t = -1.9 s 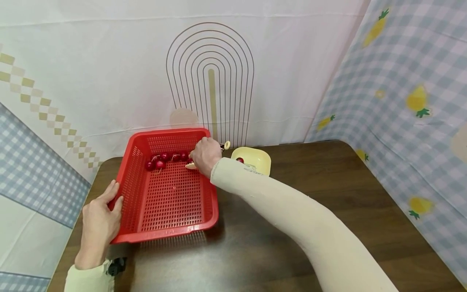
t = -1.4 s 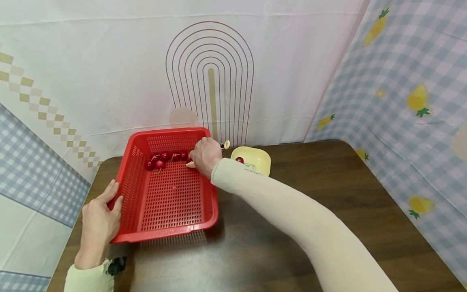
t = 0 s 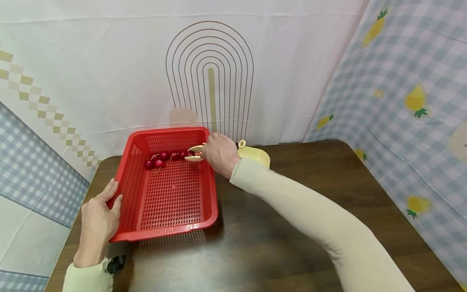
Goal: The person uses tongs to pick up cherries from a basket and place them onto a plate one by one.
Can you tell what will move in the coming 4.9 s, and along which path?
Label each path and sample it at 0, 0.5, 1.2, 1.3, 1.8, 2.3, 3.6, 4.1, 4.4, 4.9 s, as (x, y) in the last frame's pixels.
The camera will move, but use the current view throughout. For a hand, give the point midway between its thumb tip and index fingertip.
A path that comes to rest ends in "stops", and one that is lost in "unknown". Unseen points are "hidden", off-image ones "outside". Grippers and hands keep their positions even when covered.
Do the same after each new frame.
pale yellow tongs: (215, 149) (215, 151) (217, 151) (217, 151) (221, 153) (228, 154) (248, 157) (261, 161) (265, 164) (267, 164)
red cherry: (190, 153) (187, 154) (186, 152) (186, 152) (188, 151) (193, 150) (211, 144) (228, 144) (234, 145) (241, 144)
right hand: (214, 155) (216, 153) (220, 154) (220, 154) (225, 157) (231, 157) (251, 161) (263, 164) (267, 167) (270, 165)

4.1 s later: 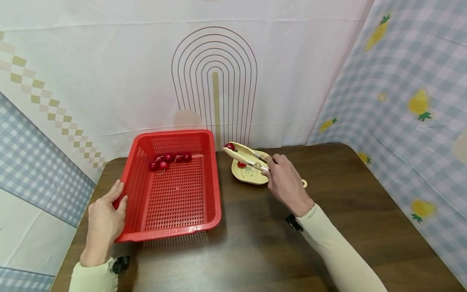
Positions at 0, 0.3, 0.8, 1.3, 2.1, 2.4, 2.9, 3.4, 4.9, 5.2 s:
pale yellow tongs: (263, 164) (267, 166) (270, 167) (268, 169) (267, 169) (266, 169) (265, 166) (260, 161) (236, 154) (231, 154)
red cherry: (231, 147) (237, 148) (244, 147) (245, 147) (249, 162) stops
right hand: (266, 167) (270, 169) (272, 168) (271, 171) (270, 171) (269, 170) (267, 168) (262, 162) (240, 156) (236, 158)

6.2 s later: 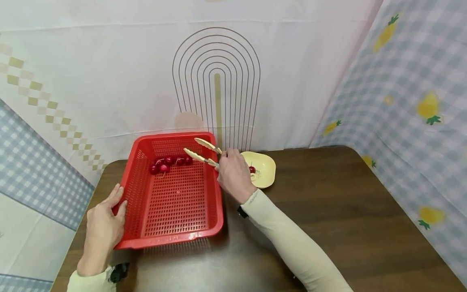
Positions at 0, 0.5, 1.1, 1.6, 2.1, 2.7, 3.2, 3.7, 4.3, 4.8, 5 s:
pale yellow tongs: (218, 160) (215, 159) (211, 162) (208, 162) (208, 161) (207, 161) (207, 161) (210, 161) (214, 162) (216, 163) (219, 164)
right hand: (223, 163) (219, 166) (213, 169) (207, 168) (204, 166) (204, 166) (206, 167) (210, 167) (217, 168) (221, 165) (221, 166)

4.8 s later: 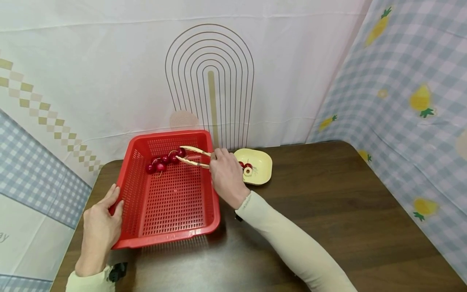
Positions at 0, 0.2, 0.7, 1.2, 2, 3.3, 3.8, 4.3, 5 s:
pale yellow tongs: (212, 161) (215, 162) (220, 166) (226, 169) (234, 171) (267, 164) (267, 165) (268, 164) (258, 159)
red cherry: (181, 152) (183, 152) (187, 154) (191, 154) (199, 152) (236, 143) (242, 158) stops
right hand: (217, 163) (217, 164) (222, 167) (227, 171) (235, 172) (266, 165) (268, 167) (268, 167) (258, 163)

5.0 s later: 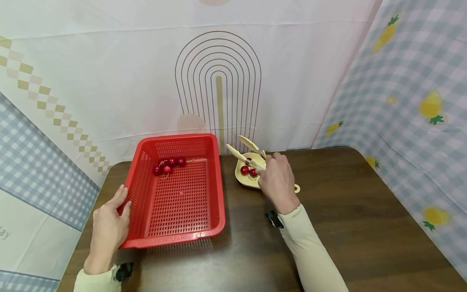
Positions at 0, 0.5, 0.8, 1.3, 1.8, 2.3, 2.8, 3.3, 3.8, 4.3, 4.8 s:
pale yellow tongs: (263, 163) (253, 158) (244, 155) (229, 151) (218, 153) (211, 154) (206, 154) (203, 155) stops
right hand: (263, 166) (253, 161) (245, 162) (231, 159) (220, 163) (210, 159) (203, 158) (198, 158) stops

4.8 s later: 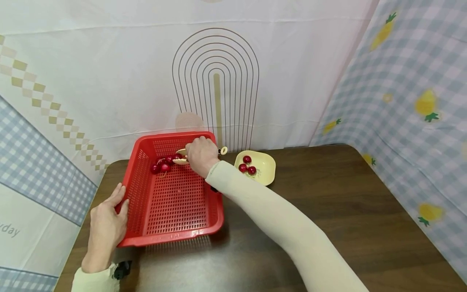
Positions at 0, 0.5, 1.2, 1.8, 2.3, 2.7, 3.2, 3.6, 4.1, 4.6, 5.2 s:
pale yellow tongs: (200, 153) (202, 152) (214, 155) (220, 160) (224, 165) (227, 168) (229, 169) (234, 169) (241, 166) (250, 165) (263, 163)
red cherry: (177, 157) (176, 155) (182, 152) (186, 153) (190, 155) (192, 156) (194, 156) (198, 154) (207, 149) (216, 146) (230, 143)
right hand: (196, 156) (199, 156) (215, 162) (223, 166) (226, 170) (228, 174) (229, 174) (234, 173) (242, 170) (250, 169) (261, 164)

